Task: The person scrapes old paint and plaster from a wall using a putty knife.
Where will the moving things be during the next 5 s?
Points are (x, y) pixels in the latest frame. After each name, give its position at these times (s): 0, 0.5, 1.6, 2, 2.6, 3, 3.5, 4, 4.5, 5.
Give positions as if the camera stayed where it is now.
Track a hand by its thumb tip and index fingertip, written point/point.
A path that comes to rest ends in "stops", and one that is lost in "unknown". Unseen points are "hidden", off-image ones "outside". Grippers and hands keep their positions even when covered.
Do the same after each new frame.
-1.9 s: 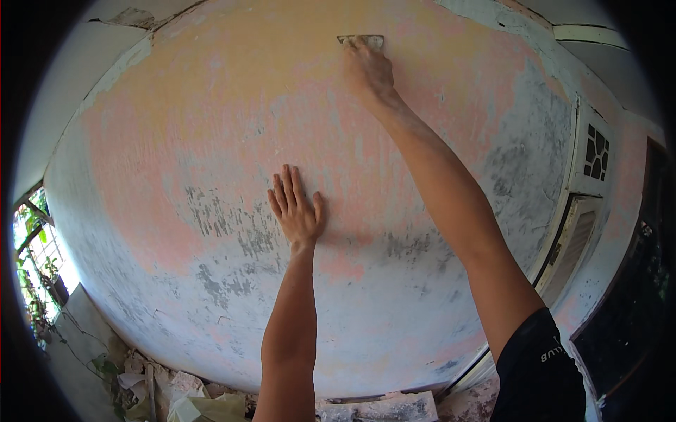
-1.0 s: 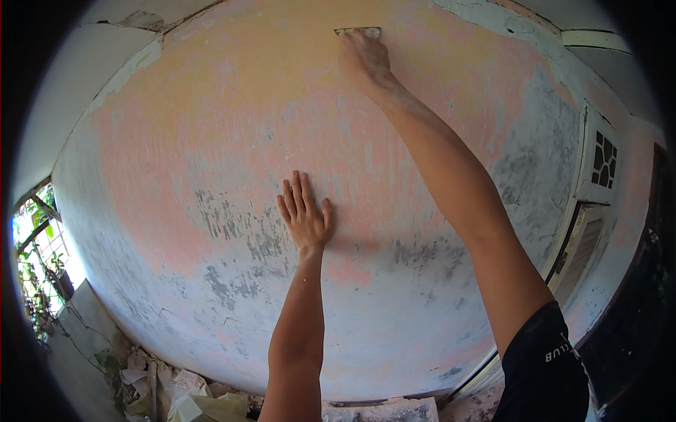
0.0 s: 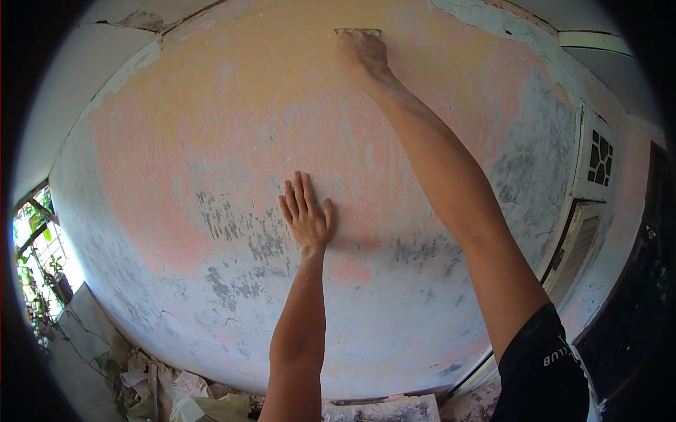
putty knife with wooden handle: (359, 35) (366, 37) (376, 14) (373, 6) (370, 10) (370, 2) outside outside outside outside
right hand: (347, 48)/(346, 50) (355, 44)/(354, 46) (364, 18)/(363, 20) (361, 14)/(359, 18) (357, 17)/(356, 18) (359, 9)/(358, 11) (354, 5)/(352, 11) (351, 7)/(351, 12) (362, 6)/(361, 7) outside

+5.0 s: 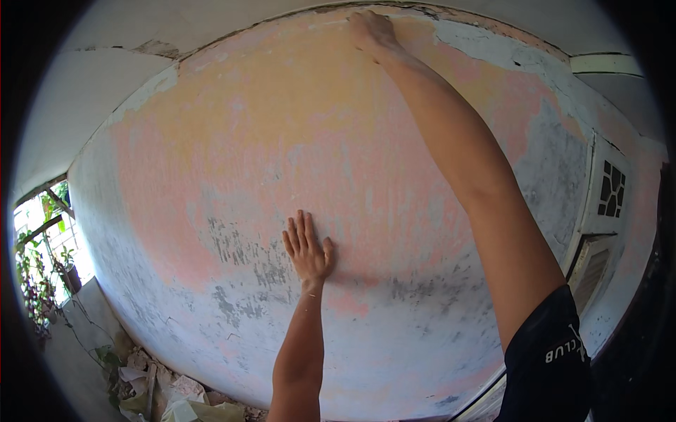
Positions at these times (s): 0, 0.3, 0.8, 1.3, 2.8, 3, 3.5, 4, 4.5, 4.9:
putty knife with wooden handle: (369, 20) (410, 77) (440, 401) (439, 418) (426, 398) (425, 392) (428, 378) (450, 255) (427, 97) (420, 81)
left hand: (324, 238)/(306, 214) (325, 236)/(308, 211) (392, 420)/(384, 417) (428, 411)/(423, 412) (417, 395)/(419, 393) (419, 389)/(419, 387) (429, 383)/(422, 382) (448, 277)/(442, 260) (386, 165)/(374, 133) (384, 166)/(374, 133)
right hand: (356, 27)/(356, 29) (411, 84)/(400, 72) (453, 395)/(441, 393) (449, 412)/(438, 410) (434, 410)/(430, 416) (433, 401)/(430, 406) (435, 392)/(445, 377) (449, 286)/(459, 256) (421, 112)/(412, 88) (413, 92)/(413, 79)

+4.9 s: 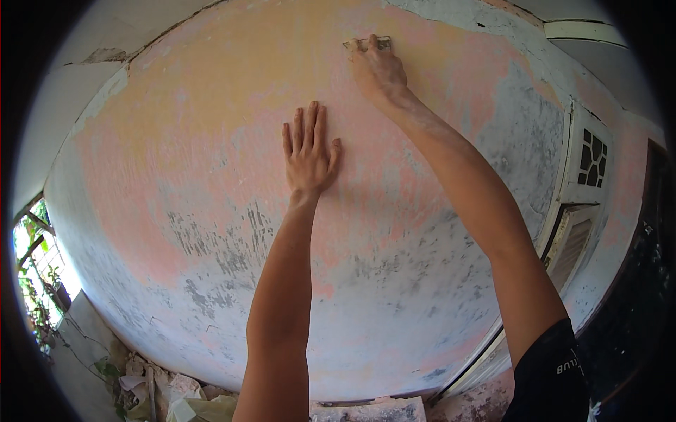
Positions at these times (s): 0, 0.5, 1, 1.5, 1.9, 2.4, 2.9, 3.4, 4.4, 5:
putty knife with wooden handle: (370, 47) (370, 47) (369, 18) (366, 19) (363, 15) (367, 24) (364, 25) (363, 17) (354, 15) (355, 9)
right hand: (361, 60)/(362, 47) (360, 59)/(362, 52) (358, 25)/(359, 24) (356, 29)/(355, 22) (356, 27)/(356, 23) (375, 37)/(373, 25) (368, 39)/(370, 31) (363, 29)/(367, 24) (337, 26)/(352, 23) (340, 16)/(352, 17)

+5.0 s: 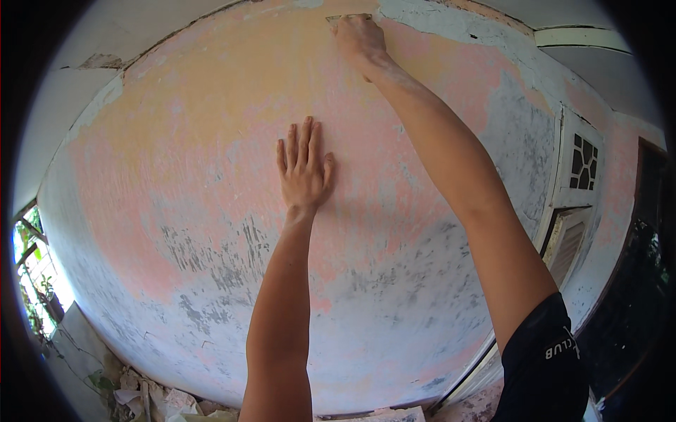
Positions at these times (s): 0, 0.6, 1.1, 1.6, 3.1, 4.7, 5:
putty knife with wooden handle: (350, 21) (349, 22) (348, 18) (393, 63) (413, 282) (344, 9) (344, 4)
right hand: (336, 28)/(347, 29) (340, 29)/(352, 32) (332, 23)/(346, 27) (381, 35)/(386, 36) (415, 305)/(423, 267) (347, 19)/(344, 16) (341, 17)/(341, 16)

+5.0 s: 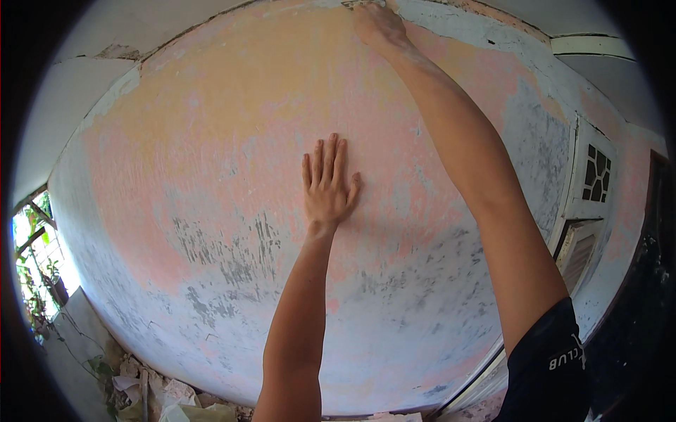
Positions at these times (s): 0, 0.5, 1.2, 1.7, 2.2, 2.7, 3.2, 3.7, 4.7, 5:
putty knife with wooden handle: (365, 6) (365, 11) (372, 7) (372, 7) (374, 9) (428, 299) (411, 397) (422, 400) (397, 385) (398, 367)
left hand: (353, 173)/(341, 141) (347, 176)/(335, 143) (353, 174)/(342, 141) (352, 174)/(341, 141) (351, 173)/(340, 140) (346, 318)/(343, 311) (406, 396)/(406, 397) (418, 396)/(418, 395) (397, 390)/(400, 394) (401, 376)/(402, 378)
right hand: (362, 19)/(362, 17) (353, 10)/(357, 13) (359, 8)/(367, 9) (365, 10)/(366, 8) (369, 15)/(366, 14) (436, 314)/(426, 294) (423, 398)/(414, 397) (439, 408)/(434, 405) (410, 396)/(404, 403) (409, 378)/(405, 387)

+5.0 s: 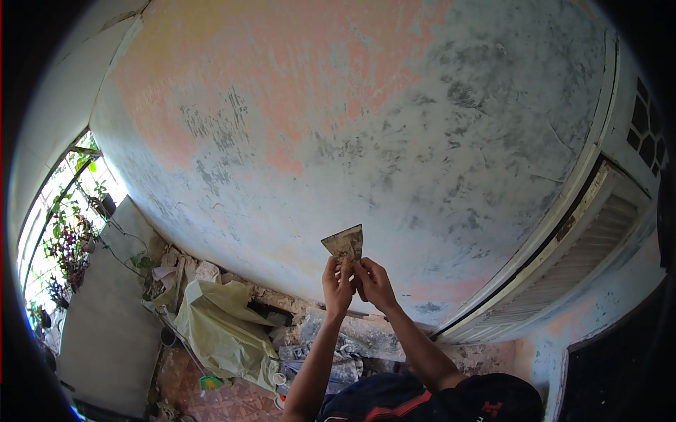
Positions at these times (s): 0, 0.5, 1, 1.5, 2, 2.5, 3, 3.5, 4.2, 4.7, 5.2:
putty knife with wooden handle: (348, 249) (379, 221) (412, 98) (392, 72) (391, 64) (393, 47) (396, 45) (399, 52) (400, 46) stops
left hand: (346, 259)/(349, 263) (380, 234)/(378, 234) (326, 83)/(305, 56) (312, 82)/(304, 56) unknown
right hand: (355, 265)/(351, 274) (388, 248)/(386, 217) (425, 137)/(412, 98) (396, 110)/(390, 76) (390, 96)/(391, 68) (395, 81)/(393, 50) (404, 80)/(396, 47) (400, 86)/(398, 54) (405, 81)/(400, 48) (401, 76)/(392, 47) (394, 73)/(393, 49)

